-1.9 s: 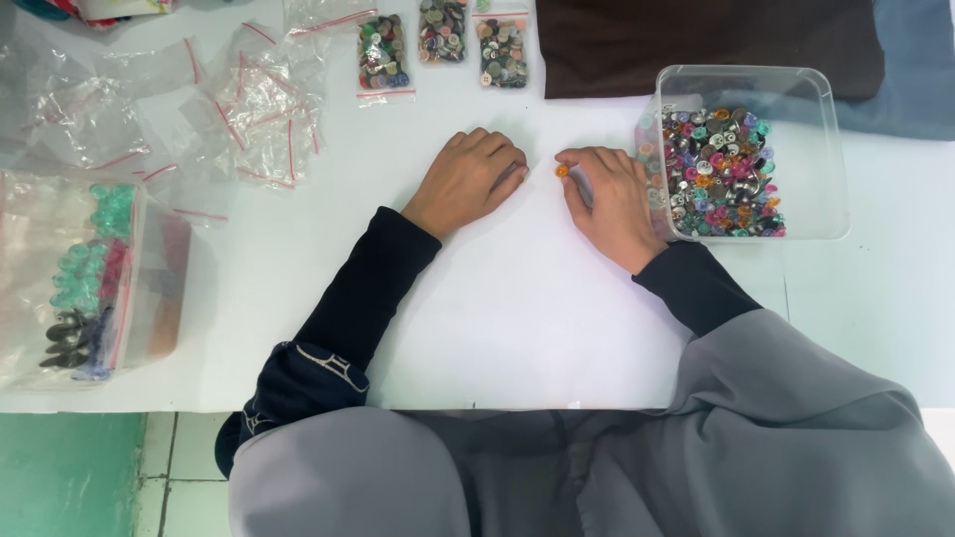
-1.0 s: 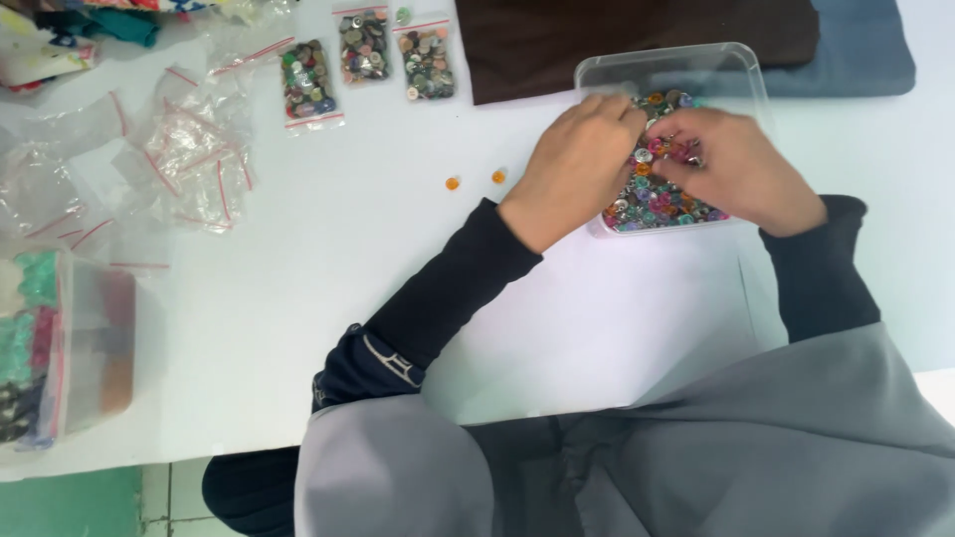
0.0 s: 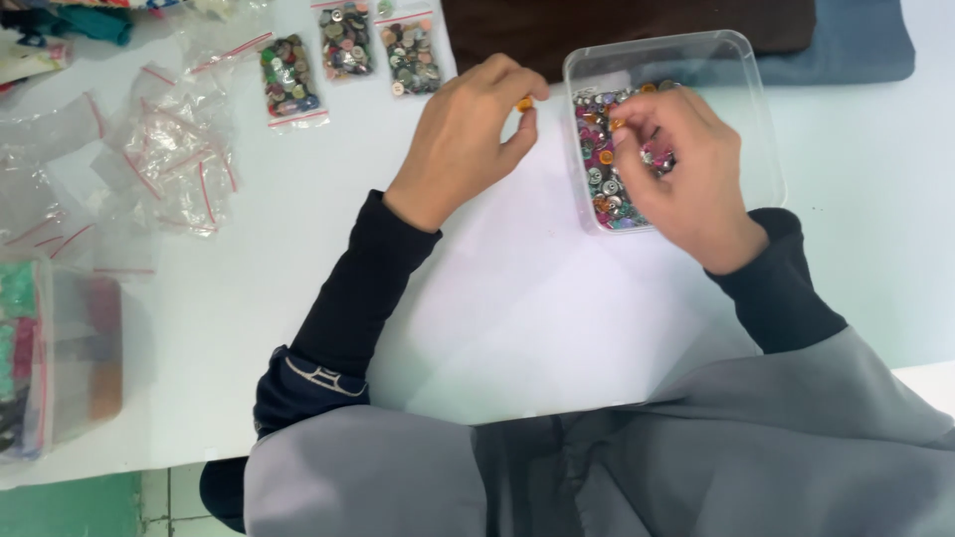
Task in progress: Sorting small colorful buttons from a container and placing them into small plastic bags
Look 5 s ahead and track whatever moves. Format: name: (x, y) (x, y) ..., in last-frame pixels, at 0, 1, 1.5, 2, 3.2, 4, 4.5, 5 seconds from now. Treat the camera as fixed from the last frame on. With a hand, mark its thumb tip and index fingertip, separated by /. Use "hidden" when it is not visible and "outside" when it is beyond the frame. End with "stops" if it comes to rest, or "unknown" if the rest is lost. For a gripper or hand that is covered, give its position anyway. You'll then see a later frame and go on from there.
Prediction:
orange button: (525, 103) (350, 190) stops
orange button: (616, 124) (398, 188) stops
left hand: (524, 115)/(541, 100) (357, 200)/(358, 180) (411, 166)/(406, 141) (616, 182)/(618, 176) (614, 146)/(626, 150) (430, 203)/(429, 198) (431, 197)/(433, 183) (568, 166)/(569, 141)
right hand: (624, 131)/(617, 122) (398, 193)/(396, 174) (517, 154)/(501, 135) (646, 203)/(639, 154) (637, 178)/(644, 169) (497, 204)/(488, 191) (495, 190)/(485, 177) (596, 112)/(596, 101)

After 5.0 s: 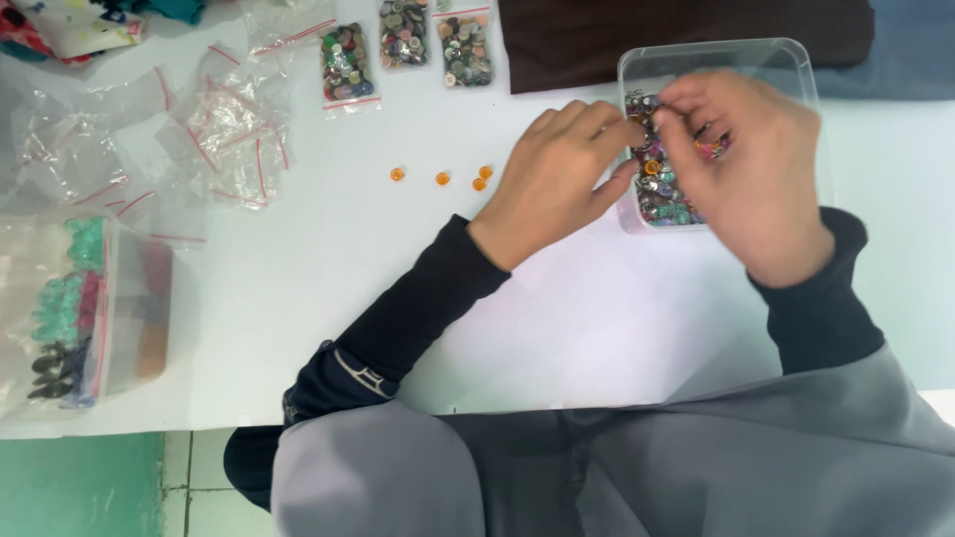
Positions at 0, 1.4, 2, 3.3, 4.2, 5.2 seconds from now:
orange button: hidden (507, 133) hidden hidden (390, 191) (390, 191)
orange button: hidden (601, 151) (451, 192) (446, 185) stops
left hand: (630, 164)/(634, 139) (512, 140)/(508, 132) (385, 203)/(378, 168) (403, 121)/(392, 95) (649, 152)/(664, 162) (629, 123)/(666, 102)
right hand: (666, 111)/(667, 100) (600, 162)/(588, 143) (460, 196)/(449, 180) (537, 101)/(535, 81) (709, 159)/(704, 156) (750, 115)/(720, 110)

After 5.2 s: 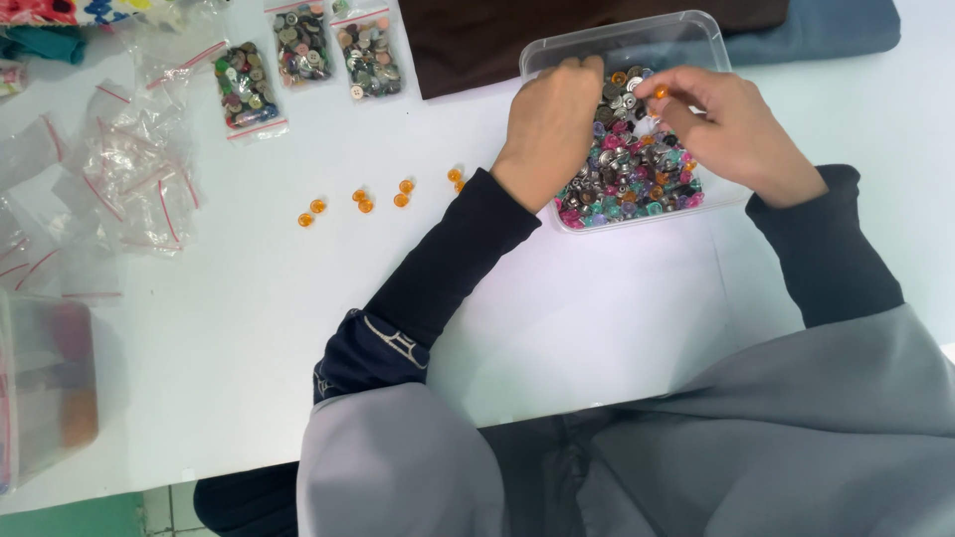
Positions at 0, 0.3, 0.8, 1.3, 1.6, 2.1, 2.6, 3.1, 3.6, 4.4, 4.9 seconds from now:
small clear zip bag: hidden hidden hidden hidden hidden hidden hidden hidden hidden (172, 208) (249, 245)
orange button: hidden hidden hidden hidden hidden hidden (362, 134) (270, 226) (257, 237) (232, 256) (232, 256)
orange button: (660, 92) (650, 93) (637, 95) (650, 84) (634, 89) (605, 97) (497, 90) (277, 219) (257, 226) (220, 240) hidden
left hand: (554, 117)/(586, 92) (586, 113)/(602, 101) (568, 116)/(593, 106) (640, 97)/(644, 83) (612, 111)/(613, 98) (599, 104)/(585, 117) (375, 144)/(353, 129) (266, 236)/(272, 228) (285, 228)/(278, 223) (168, 220)/(170, 216) (298, 243)/(211, 192)
right hand: (666, 100)/(637, 97) (643, 95)/(639, 111) (645, 101)/(656, 114) (648, 93)/(626, 105) (620, 94)/(603, 122) (599, 101)/(577, 112) (508, 95)/(474, 69) (285, 210)/(281, 214) (301, 201)/(293, 202) (153, 188)/(205, 208) (247, 234)/(270, 250)

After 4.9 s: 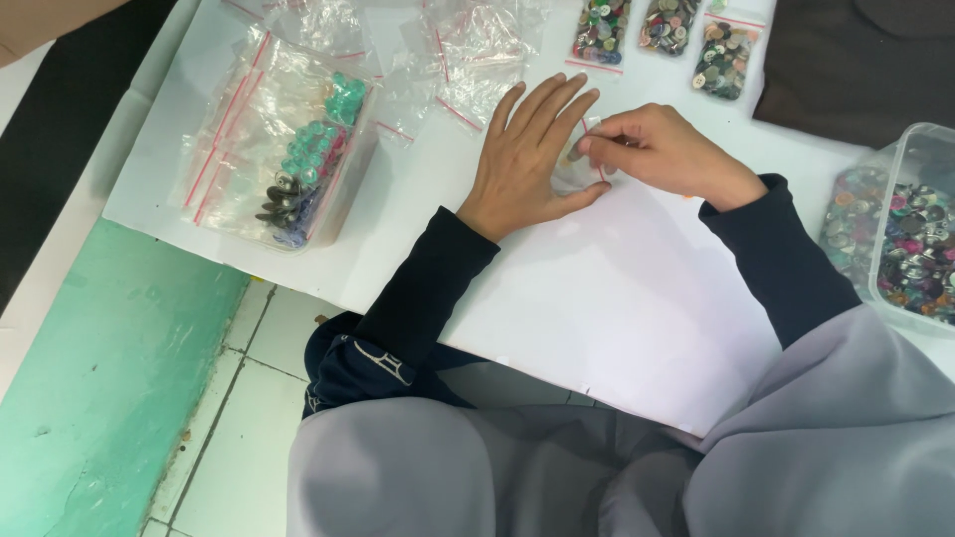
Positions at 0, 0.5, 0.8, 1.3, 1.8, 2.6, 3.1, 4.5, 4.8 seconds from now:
small clear zip bag: (575, 157) (566, 141) (566, 144) (556, 154) (543, 156) (510, 115) (545, 156) (687, 139) (627, 94)
orange button: (613, 156) (613, 156) (613, 156) (613, 156) (613, 156) (613, 156) (613, 156) (725, 119) hidden
orange button: (598, 162) (598, 162) (598, 162) (598, 162) (598, 162) (598, 162) (598, 162) (716, 125) hidden
orange button: (565, 159) (565, 159) hidden hidden hidden (584, 124) (569, 139) hidden hidden
left hand: (610, 177)/(594, 97) (578, 129)/(551, 128) (549, 107)/(594, 110) (544, 100)/(583, 114) (550, 103)/(592, 115) (490, 68)/(525, 55) (555, 117)/(585, 119) (700, 102)/(733, 98) (620, 57)/(662, 48)
right hand: (586, 147)/(584, 170) (600, 123)/(595, 117) (610, 106)/(607, 101) (603, 112)/(585, 107) (579, 138)/(563, 114) (578, 128)/(563, 121) (578, 110)/(573, 86) (764, 94)/(733, 84) (703, 133)/(697, 125)

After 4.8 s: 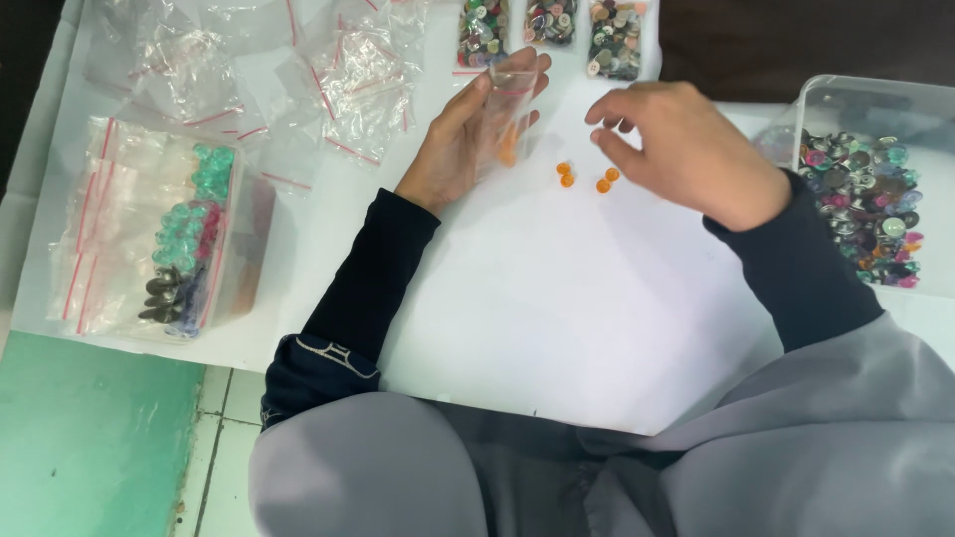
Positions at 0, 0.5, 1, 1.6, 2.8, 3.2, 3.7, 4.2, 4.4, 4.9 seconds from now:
small clear zip bag: (507, 110) (502, 131) (523, 179) (510, 142) (526, 157) (538, 174) (534, 157) (582, 130) stops
orange button: (567, 180) (581, 165) hidden hidden hidden hidden hidden hidden hidden hidden
left hand: (486, 77)/(534, 54) (478, 86)/(528, 71) (530, 141)/(577, 154) (483, 86)/(534, 79) (512, 110)/(556, 97) (536, 136)/(577, 125) (506, 100)/(563, 97) (555, 144)/(560, 125) (556, 140)/(558, 132) (571, 170)/(570, 149)
right hand: (597, 136)/(592, 126) (573, 175)/(564, 161) (556, 152)/(544, 137) (611, 188)/(592, 183) (668, 184)/(660, 186) (622, 123)/(629, 101) (580, 151)/(589, 119) (587, 153)/(589, 152) stops

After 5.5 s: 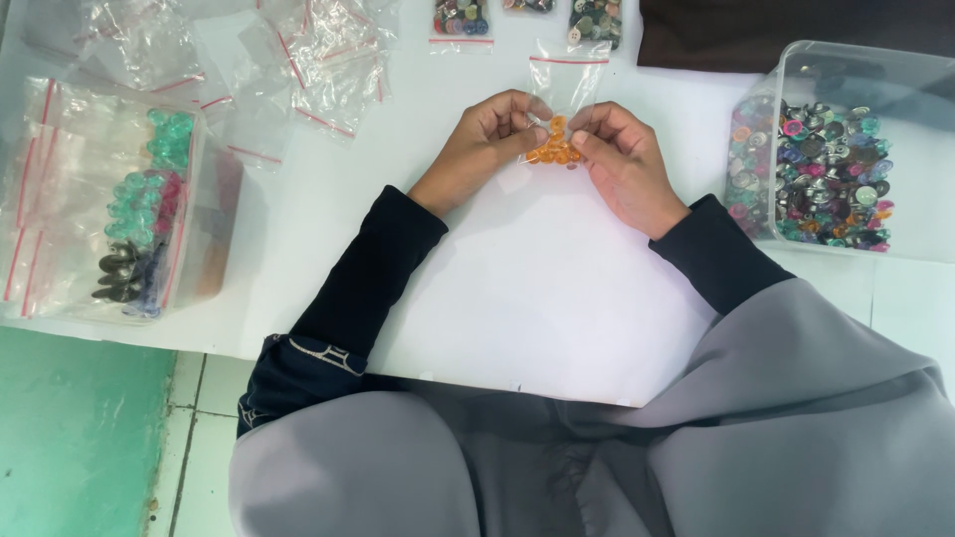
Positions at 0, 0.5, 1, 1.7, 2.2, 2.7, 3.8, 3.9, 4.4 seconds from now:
small clear zip bag: (563, 107) (567, 108) (568, 109) (582, 107) (573, 111) (579, 107) (584, 118) (573, 115) (567, 115)
left hand: (546, 135)/(551, 119) (549, 136)/(554, 119) (542, 134)/(553, 118) (554, 142)/(560, 122) (553, 139)/(552, 123) (550, 139)/(552, 118) (560, 154)/(556, 137) (555, 156)/(555, 135) (550, 161)/(557, 123)
right hand: (576, 138)/(575, 131) (577, 141)/(577, 138) (580, 138)/(585, 135) (553, 164)/(566, 124) (553, 159)/(563, 136) (553, 154)/(560, 138) (574, 141)/(568, 133) (575, 140)/(569, 140) (566, 143)/(564, 128)

